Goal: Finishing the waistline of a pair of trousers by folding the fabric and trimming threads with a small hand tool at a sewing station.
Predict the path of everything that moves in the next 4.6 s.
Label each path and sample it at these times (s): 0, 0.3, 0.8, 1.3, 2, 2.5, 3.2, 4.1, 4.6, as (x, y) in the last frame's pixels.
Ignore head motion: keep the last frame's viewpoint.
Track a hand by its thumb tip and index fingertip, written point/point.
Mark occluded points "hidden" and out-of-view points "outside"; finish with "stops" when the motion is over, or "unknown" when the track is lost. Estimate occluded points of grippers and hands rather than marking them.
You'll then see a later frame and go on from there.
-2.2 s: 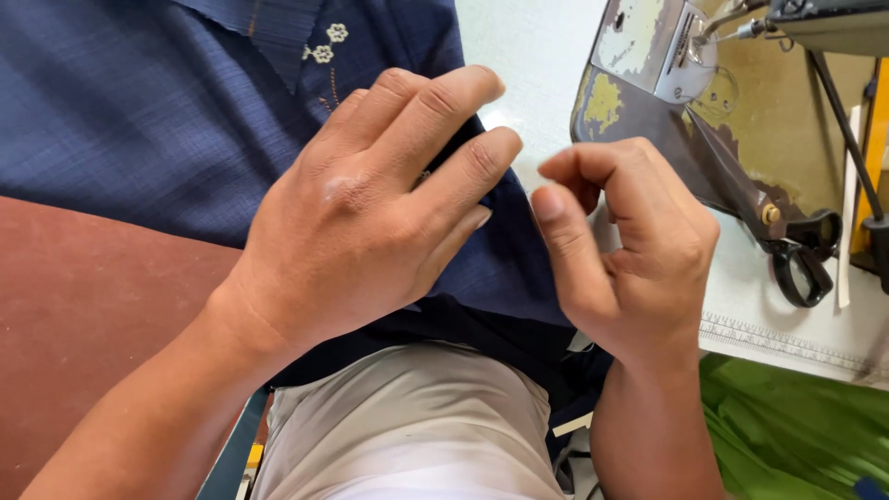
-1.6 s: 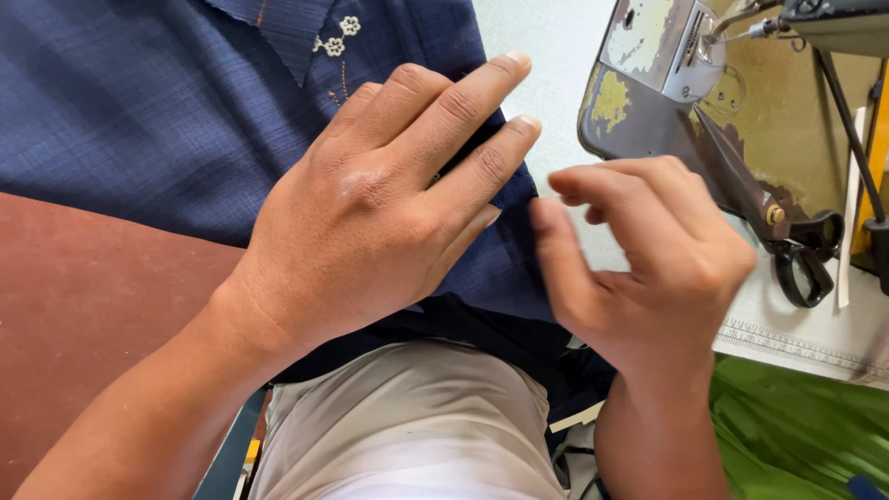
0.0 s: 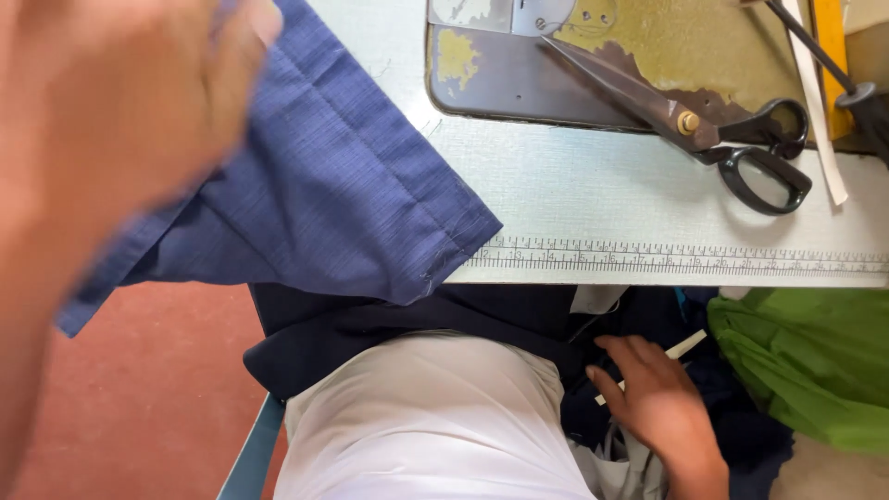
navy blue embroidered garment: (299, 167) (181, 109) (177, 116) (137, 107) (174, 111) (190, 124) (199, 139) (218, 154) (211, 148)
right hand: (592, 374)/(599, 344) (532, 335)/(532, 293) (476, 290)/(477, 241) (490, 277)/(481, 243) (509, 228)/(512, 219) (477, 233)/(495, 226) (444, 305)/(454, 274) (495, 272)/(488, 245) (496, 270)/(493, 244)

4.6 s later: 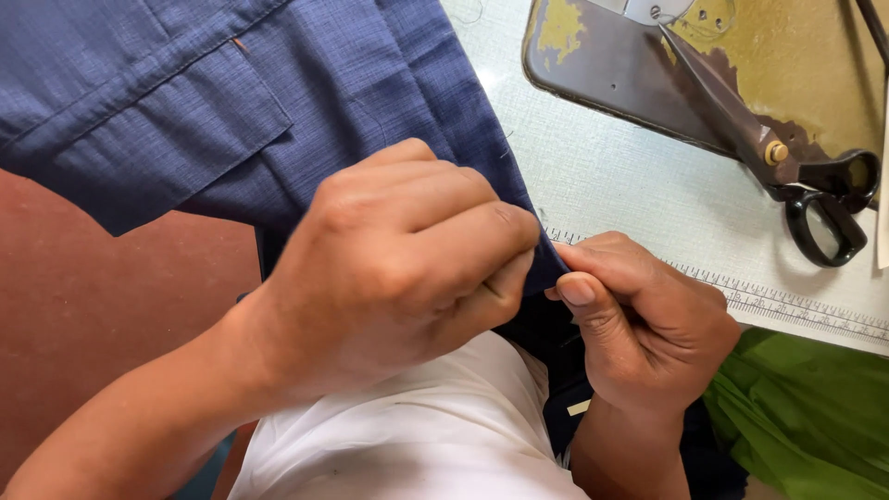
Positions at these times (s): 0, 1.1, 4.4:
navy blue embroidered garment: (250, 83) (222, 42) (214, 121)
left hand: (520, 223)/(494, 265) (519, 153)/(489, 147) outside
right hand: (565, 278)/(560, 250) (564, 274)/(562, 254) (507, 264)/(471, 205)

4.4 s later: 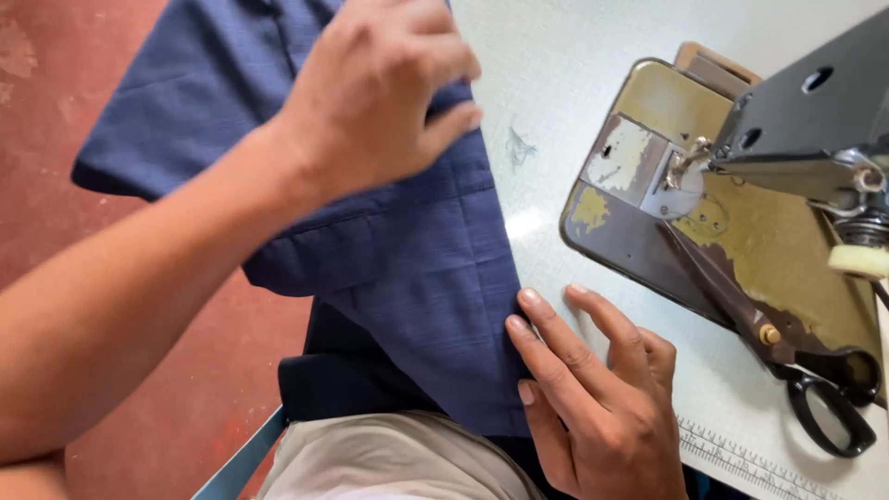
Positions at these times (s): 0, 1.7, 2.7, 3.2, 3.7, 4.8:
navy blue embroidered garment: (347, 229) (356, 228) (338, 169) (333, 150) (331, 183) (281, 157)
left hand: (481, 118)/(463, 80) (497, 126)/(472, 79) unknown
right hand: (532, 374)/(511, 321) (497, 371)/(498, 308) (493, 377)/(495, 313) (496, 377)/(499, 310) (494, 376)/(499, 309) (494, 385)/(500, 314)

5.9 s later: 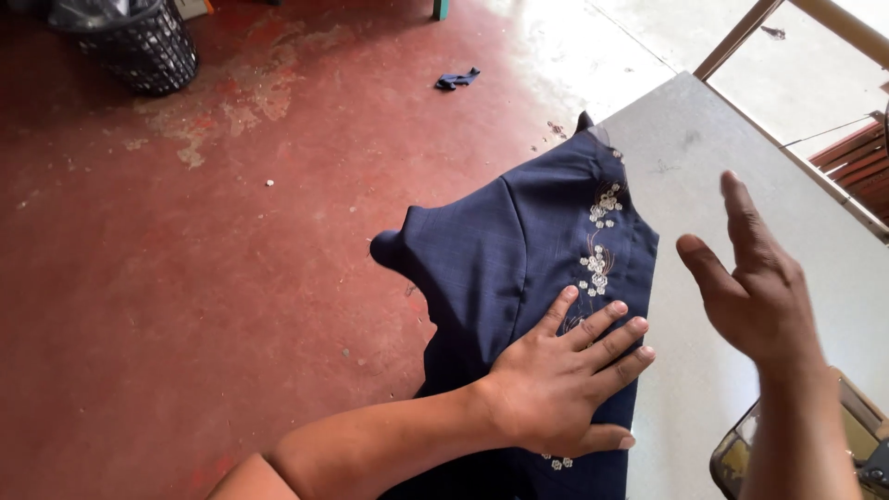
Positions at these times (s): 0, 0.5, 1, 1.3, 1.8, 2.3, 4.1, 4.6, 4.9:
navy blue embroidered garment: (521, 285) (521, 273) (573, 211) (592, 196) (628, 213) (642, 199) (612, 370) (578, 358) (594, 387)
left hand: (634, 441)/(649, 348) (627, 440)/(650, 349) (602, 354)/(635, 303) (578, 358)/(630, 290) (456, 370)/(533, 298) (366, 229)/(392, 201) unknown
right hand: (683, 249)/(727, 179) (635, 280)/(625, 235) (675, 265)/(694, 221) (629, 274)/(624, 226) (614, 292)/(625, 232) (606, 288)/(634, 224) outside outside outside

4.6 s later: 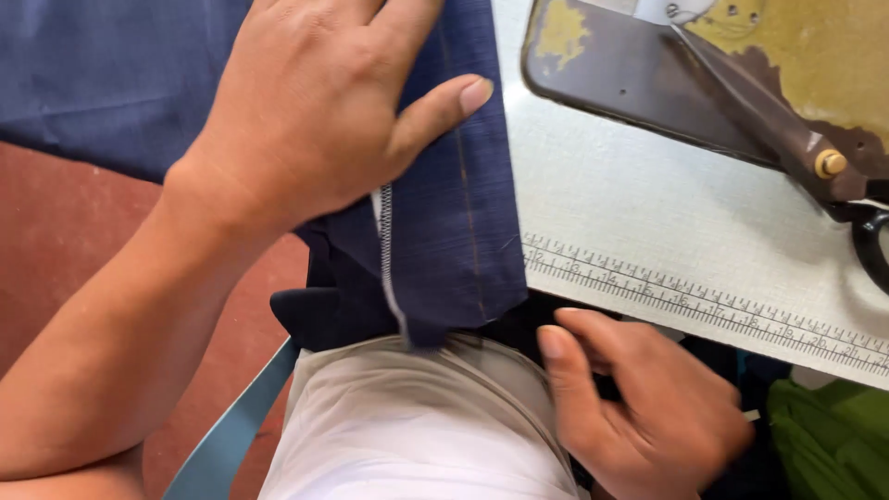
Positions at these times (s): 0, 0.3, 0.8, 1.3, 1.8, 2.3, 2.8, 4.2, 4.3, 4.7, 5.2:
navy blue embroidered garment: (167, 83) (221, 111) (234, 107) (217, 105) (207, 92) (196, 86) (211, 101) outside (54, 13) outside (220, 93)
left hand: (481, 86)/outside (512, 261)/(509, 61) (499, 260)/(495, 27) (483, 269)/(487, 32) (483, 279)/(488, 40) (473, 288)/(477, 60) (469, 287)/(476, 58) (368, 227)/(360, 153) (389, 95)/(409, 26) (313, 80)/outside outside
right hand: (561, 324)/(560, 316) (549, 240)/(543, 254) (509, 199)/(530, 220) (499, 208)/(518, 197) (567, 174)/(572, 190) (496, 235)/(494, 241) (470, 227)/(496, 241) outside outside/(833, 466) (787, 403)/(789, 407) (559, 381)/(585, 395)

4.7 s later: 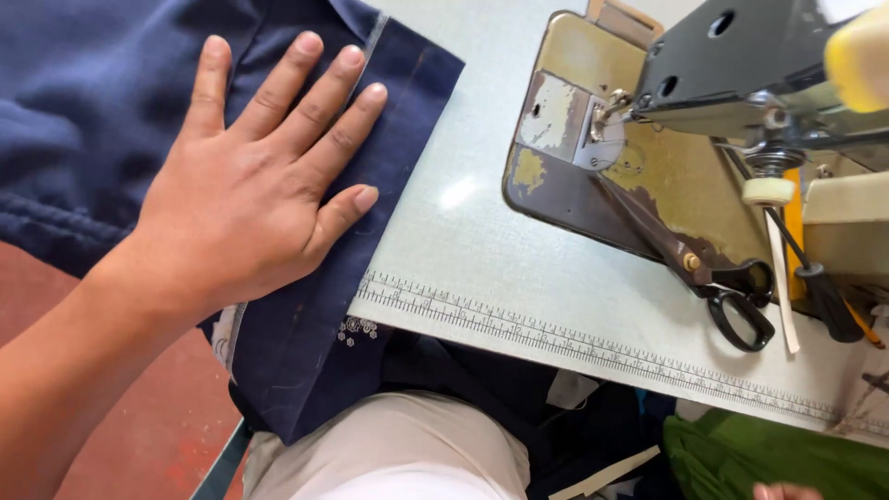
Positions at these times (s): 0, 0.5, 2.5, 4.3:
navy blue embroidered garment: (181, 125) (243, 183) (280, 109) (295, 131)
left hand: (373, 195)/(380, 91) (411, 8)/outside outside unknown
right hand: (691, 430)/(692, 434) (566, 425)/(580, 435) (433, 289)/(432, 213) (435, 291)/(434, 213)

